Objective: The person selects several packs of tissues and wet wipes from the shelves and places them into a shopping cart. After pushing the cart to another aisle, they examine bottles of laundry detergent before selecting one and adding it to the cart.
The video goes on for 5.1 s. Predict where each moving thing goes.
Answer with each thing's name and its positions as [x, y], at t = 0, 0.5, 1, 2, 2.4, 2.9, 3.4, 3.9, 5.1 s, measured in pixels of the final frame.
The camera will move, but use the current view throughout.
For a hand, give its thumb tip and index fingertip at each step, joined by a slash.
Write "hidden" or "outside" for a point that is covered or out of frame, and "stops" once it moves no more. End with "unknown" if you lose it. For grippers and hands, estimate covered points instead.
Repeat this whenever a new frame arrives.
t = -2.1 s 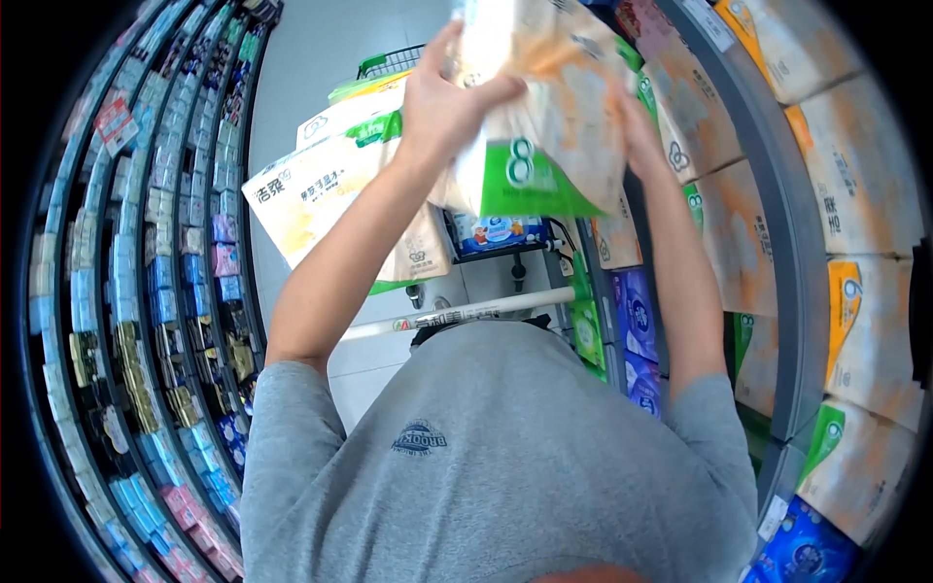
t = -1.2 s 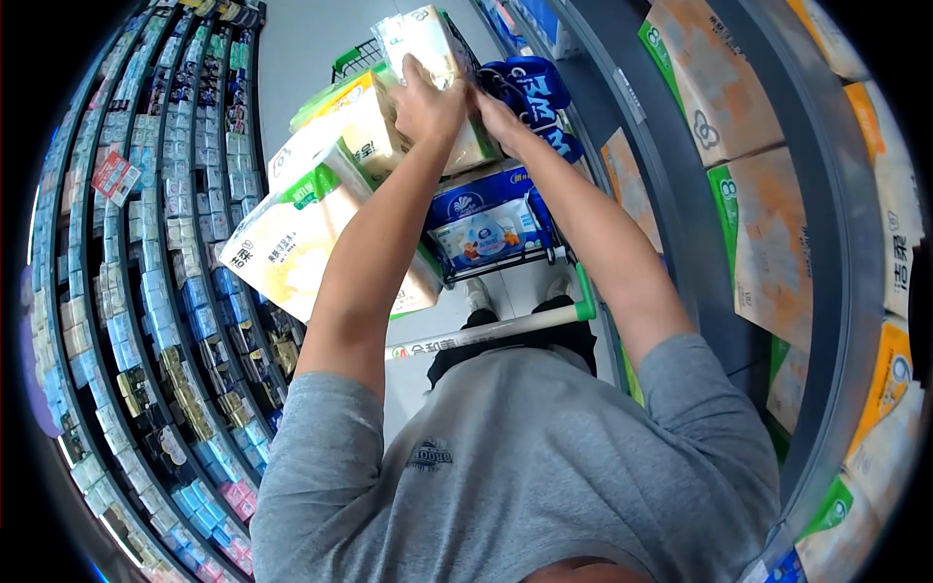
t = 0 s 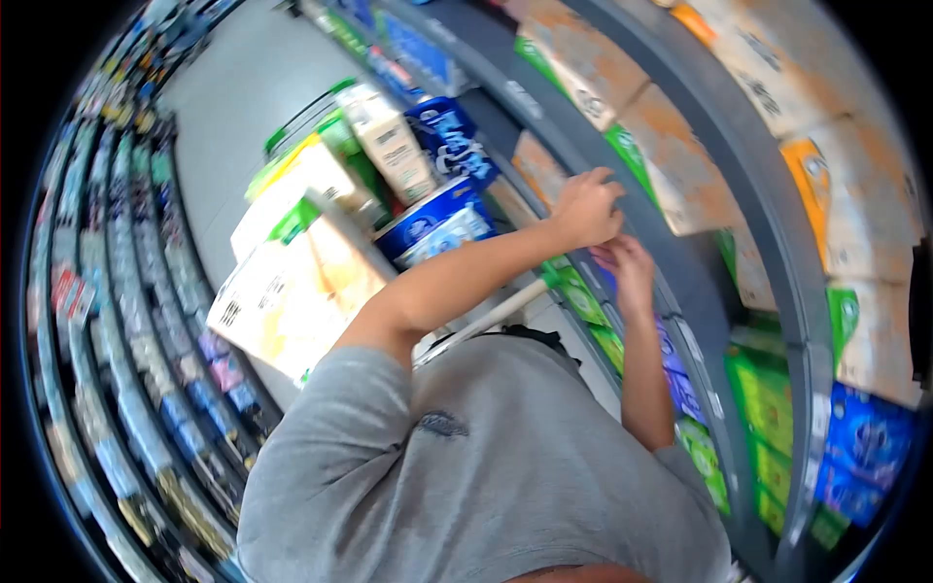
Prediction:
left hand: [611, 212]/[615, 193] [471, 329]/[472, 315] [343, 383]/[346, 389] [345, 366]/[345, 375] [358, 368]/[364, 376] [359, 375]/[368, 374] [359, 373]/[364, 382] [355, 367]/[359, 373] [350, 349]/[355, 355]
right hand: [613, 239]/[603, 235] [565, 262]/[564, 259] [502, 271]/[514, 277] [495, 282]/[499, 281] [497, 282]/[504, 276] [498, 281]/[505, 276] [496, 283]/[503, 280] [498, 279]/[505, 276] [498, 276]/[502, 273]

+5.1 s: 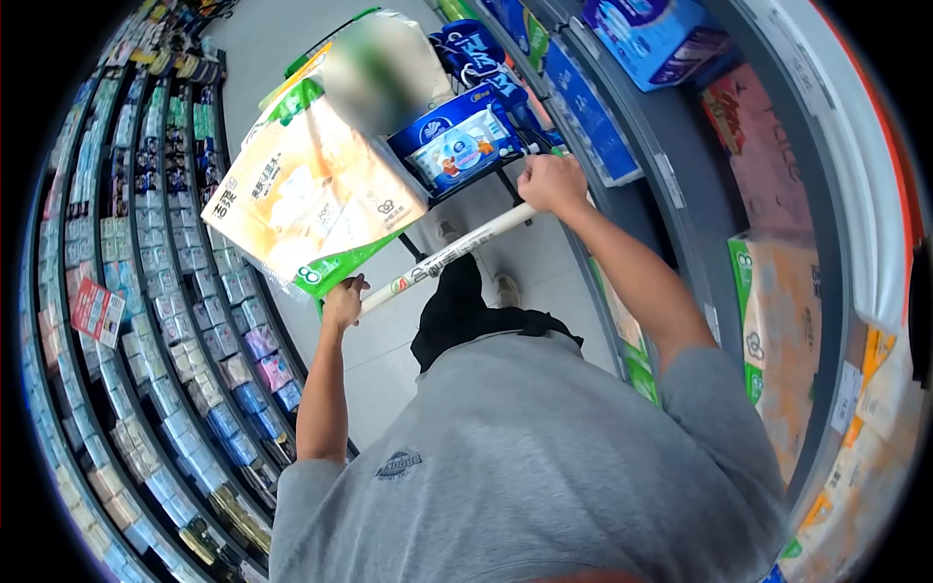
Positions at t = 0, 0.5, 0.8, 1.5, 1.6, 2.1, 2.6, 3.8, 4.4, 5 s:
green-trimmed shopping cart: [391, 157] [389, 149] [375, 117] [375, 96] [373, 91] [375, 89] [375, 89] [371, 99] [377, 118] [359, 102]
left hand: [359, 276]/[366, 288] [346, 266]/[351, 273] [330, 234]/[336, 244] [346, 199]/[348, 225] [364, 191]/[365, 205] [554, 8]/outside [575, 30]/[575, 29] [337, 199]/[335, 220] [341, 223]/[343, 229] [326, 181]/[323, 207]
right hand: [527, 176]/[533, 177] [509, 184]/[515, 187] [482, 134]/[494, 140] [474, 121]/[487, 126] [473, 122]/[485, 125] [640, 75]/[640, 74] [654, 94]/[649, 94] [445, 140]/[456, 145] [464, 139]/[471, 140] [448, 111]/[460, 112]

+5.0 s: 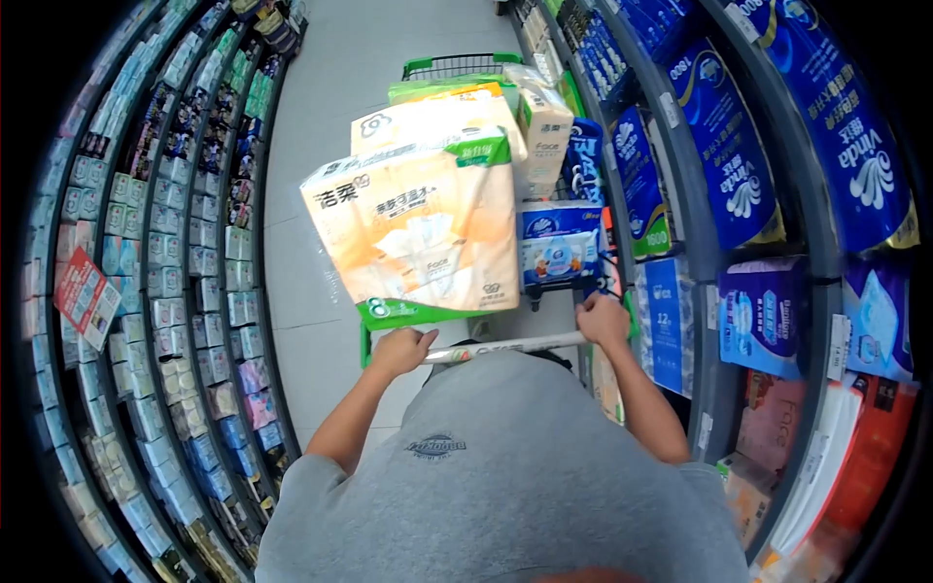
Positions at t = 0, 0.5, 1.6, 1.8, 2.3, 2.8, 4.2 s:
green-trimmed shopping cart: [484, 226] [487, 177] [466, 68] [457, 55] [457, 41] [454, 27] outside
left hand: [436, 335]/[421, 355] [442, 281]/[429, 285] [403, 147]/[394, 155] [396, 116]/[391, 127] [394, 92]/[392, 102] [390, 72]/[389, 81] outside
right hand: [581, 309]/[588, 309] [592, 246]/[597, 249] [541, 109]/[550, 117] [533, 93]/[542, 100] [524, 72]/[532, 81] [515, 53]/[521, 61] outside

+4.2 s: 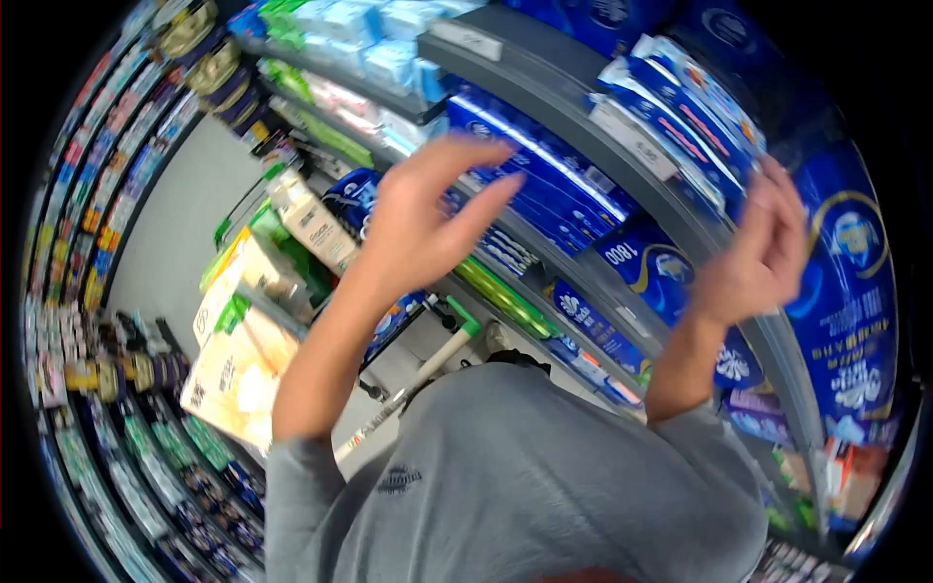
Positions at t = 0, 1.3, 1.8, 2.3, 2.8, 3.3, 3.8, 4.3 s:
blue cartoon wet wipes pack: [703, 95] [444, 122] [373, 304] [382, 314] stops
left hand: [510, 191]/[509, 159] [327, 181]/[296, 149] [359, 339]/[323, 329] [383, 361]/[355, 342] [383, 358]/[377, 337] [391, 359]/[380, 344] [429, 288]/[427, 273] [630, 79]/[628, 59]
right hand: [750, 186]/[749, 171] [465, 204]/[470, 149] [409, 310]/[399, 282] [415, 313]/[401, 277] [414, 314]/[405, 303] [433, 325]/[426, 317] [482, 271]/[481, 267] [750, 203]/[771, 189]

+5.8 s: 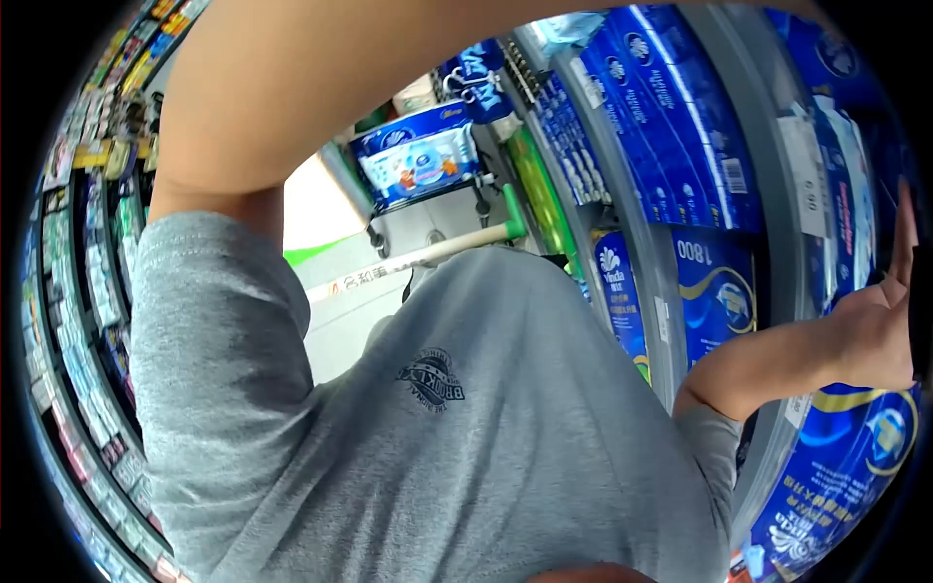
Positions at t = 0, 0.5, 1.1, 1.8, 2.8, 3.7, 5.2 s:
green-trimmed shopping cart: [364, 168] [364, 168] [364, 168] [364, 168] [352, 155] stops
blue cartoon wet wipes pack: [818, 105] outside [401, 105] [406, 132] [394, 129] stops

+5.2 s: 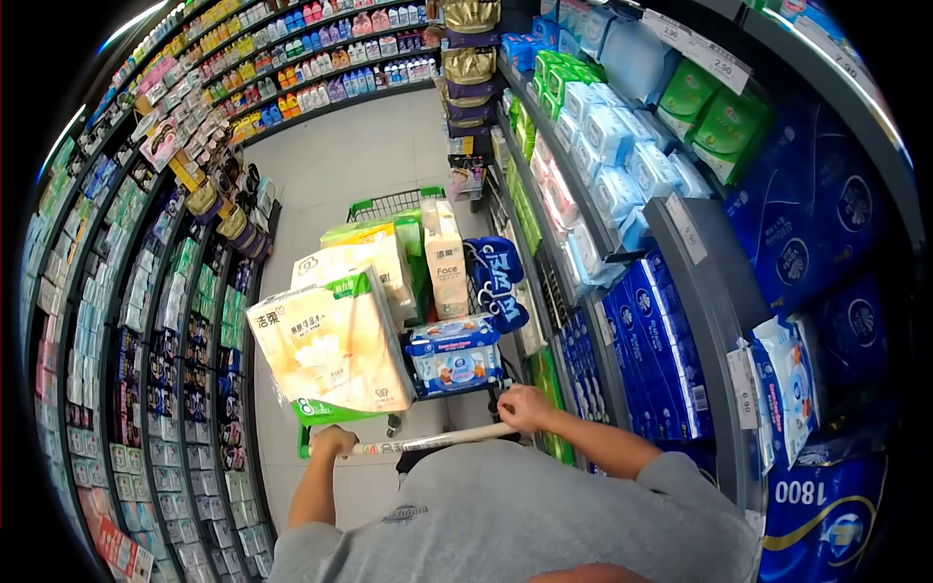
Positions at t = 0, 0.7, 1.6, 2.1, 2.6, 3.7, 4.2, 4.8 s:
green-trimmed shopping cart: [404, 332] [383, 329] [379, 305] [382, 296] [386, 298] [396, 325] stops
left hand: [351, 448]/[349, 452] [326, 412]/[326, 419] [318, 388]/[315, 391] [318, 379]/[317, 385] [322, 378]/[320, 385] [338, 412]/[335, 423] [383, 429]/[379, 431] [395, 422]/[386, 424]
right hand: [502, 410]/[503, 409] [478, 380]/[485, 385] [292, 433]/[270, 457] [311, 377]/[209, 462] [415, 423]/[250, 502] [484, 392]/[496, 397] [486, 413]/[495, 417] [472, 433]/[477, 424]

